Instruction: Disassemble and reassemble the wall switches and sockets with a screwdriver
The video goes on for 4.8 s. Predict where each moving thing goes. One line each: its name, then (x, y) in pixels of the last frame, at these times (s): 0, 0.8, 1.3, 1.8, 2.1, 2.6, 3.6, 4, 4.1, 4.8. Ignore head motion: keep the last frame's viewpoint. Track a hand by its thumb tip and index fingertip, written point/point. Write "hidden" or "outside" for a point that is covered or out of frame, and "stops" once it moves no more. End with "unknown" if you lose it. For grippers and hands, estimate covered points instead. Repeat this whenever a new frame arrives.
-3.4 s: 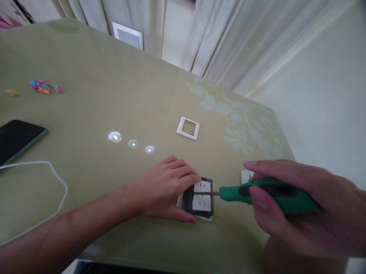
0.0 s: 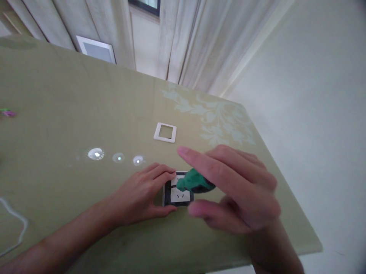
green-handled screwdriver: (192, 182) (191, 181) (193, 178) (195, 183) (193, 178) (191, 175) (201, 181) (189, 178) (193, 182) (192, 188)
right hand: (194, 193)/(182, 153) (185, 193)/(180, 150) (197, 184)/(183, 159) (184, 189)/(181, 161) (183, 181)/(178, 160) (189, 188)/(175, 154) (180, 186)/(193, 178) (181, 189)/(177, 169) (175, 188)/(184, 175) (192, 198)/(168, 159)

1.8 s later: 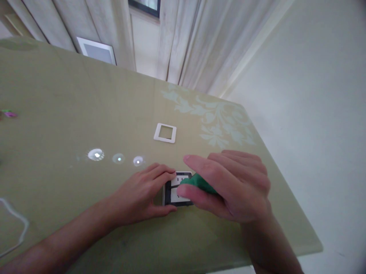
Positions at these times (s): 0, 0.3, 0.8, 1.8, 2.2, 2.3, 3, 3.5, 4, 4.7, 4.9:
green-handled screwdriver: (194, 183) (193, 178) (191, 174) (200, 181) (188, 178) (193, 182) (191, 187) (191, 176) (216, 161) (206, 157) (206, 156)
left hand: (174, 204)/(178, 181) (173, 204)/(178, 181) (174, 204)/(179, 181) (173, 202)/(178, 179) (173, 203)/(178, 179) (172, 202)/(179, 179) (172, 201)/(178, 179) (172, 199)/(179, 171) (170, 171)/(171, 162) (169, 139)/(169, 132) (172, 140)/(171, 132)
right hand: (184, 189)/(181, 161) (183, 181)/(178, 160) (189, 188)/(174, 154) (180, 185)/(193, 178) (181, 188)/(177, 168) (175, 188)/(184, 175) (191, 197)/(168, 159) (178, 165)/(179, 153) (234, 147)/(232, 134) (221, 142)/(217, 140) (221, 142)/(217, 140)

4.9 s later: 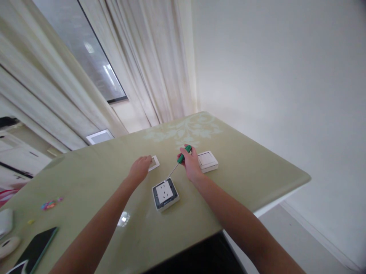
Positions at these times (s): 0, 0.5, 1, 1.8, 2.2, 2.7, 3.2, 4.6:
green-handled screwdriver: (180, 160) (183, 157) stops
left hand: (157, 163)/(155, 158) (166, 177)/(169, 180) (169, 184)/(172, 184) (170, 185)/(173, 187) (168, 183)/(172, 184) (168, 182)/(173, 183) (170, 184)/(171, 187) (175, 182)/(175, 179)
right hand: (181, 146)/(182, 146) (183, 141)/(188, 139) stops

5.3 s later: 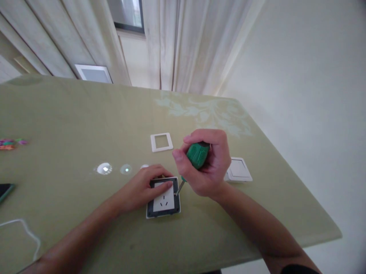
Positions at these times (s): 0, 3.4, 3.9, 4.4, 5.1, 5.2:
green-handled screwdriver: (194, 160) (181, 171) (188, 181) (182, 179) (174, 169) (176, 178)
right hand: (174, 152)/(183, 142) (179, 191)/(161, 160) (177, 203)/(170, 170) (175, 188)/(171, 164) (184, 189)/(157, 155) (179, 189)/(166, 169)

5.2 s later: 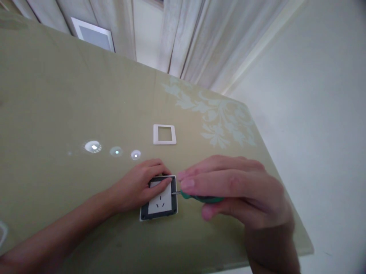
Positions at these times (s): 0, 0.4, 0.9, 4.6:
green-handled screwdriver: (199, 198) (199, 187) (193, 201) (221, 144)
left hand: (172, 178)/(170, 183) (171, 178)/(170, 182) (171, 178)/(167, 182) (174, 133)/(172, 122)
right hand: (200, 212)/(188, 184) (206, 210)/(181, 167) (193, 210)/(172, 163) (213, 144)/(205, 141)

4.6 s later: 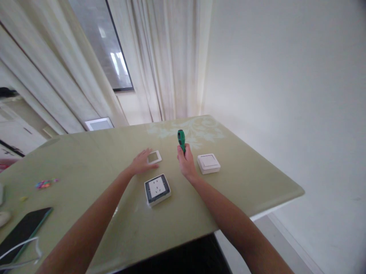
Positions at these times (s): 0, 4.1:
white square socket cover frame: (153, 158) (190, 164)

